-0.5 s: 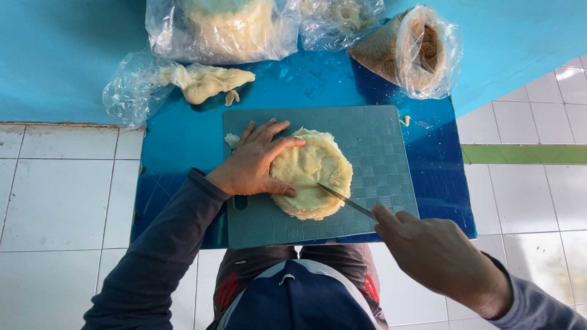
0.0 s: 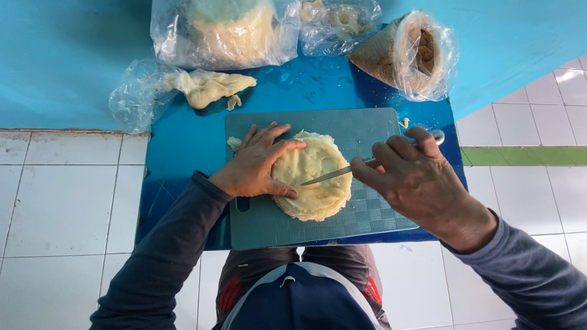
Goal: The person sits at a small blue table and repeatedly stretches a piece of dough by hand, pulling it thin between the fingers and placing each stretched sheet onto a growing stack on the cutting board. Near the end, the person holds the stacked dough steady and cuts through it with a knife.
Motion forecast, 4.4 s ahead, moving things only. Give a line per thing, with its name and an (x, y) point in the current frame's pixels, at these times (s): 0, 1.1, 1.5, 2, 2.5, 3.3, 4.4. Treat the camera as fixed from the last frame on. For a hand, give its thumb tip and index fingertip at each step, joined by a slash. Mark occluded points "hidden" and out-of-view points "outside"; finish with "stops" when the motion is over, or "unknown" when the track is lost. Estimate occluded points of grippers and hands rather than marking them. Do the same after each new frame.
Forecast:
metal kitchen knife: (350, 169) (381, 150) (345, 191) (323, 182) (324, 180) (314, 173) (307, 177)
left hand: (295, 199)/(303, 147) (295, 206)/(305, 145) (308, 201)/(305, 137) (299, 188)/(280, 121) (298, 200)/(305, 132) (301, 205)/(311, 157) (289, 200)/(300, 154)
right hand: (376, 166)/(366, 161) (402, 177)/(407, 156) (362, 221)/(366, 206) (338, 204)/(342, 189) (337, 202)/(344, 189) (341, 193)/(333, 173) (333, 200)/(333, 188)

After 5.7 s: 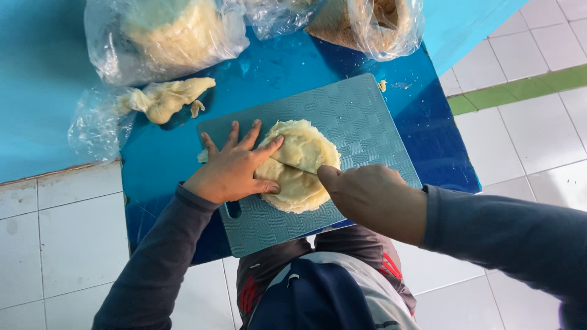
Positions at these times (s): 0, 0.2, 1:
right hand: (344, 195)/(340, 179) (333, 195)/(328, 178) (349, 198)/(349, 185)

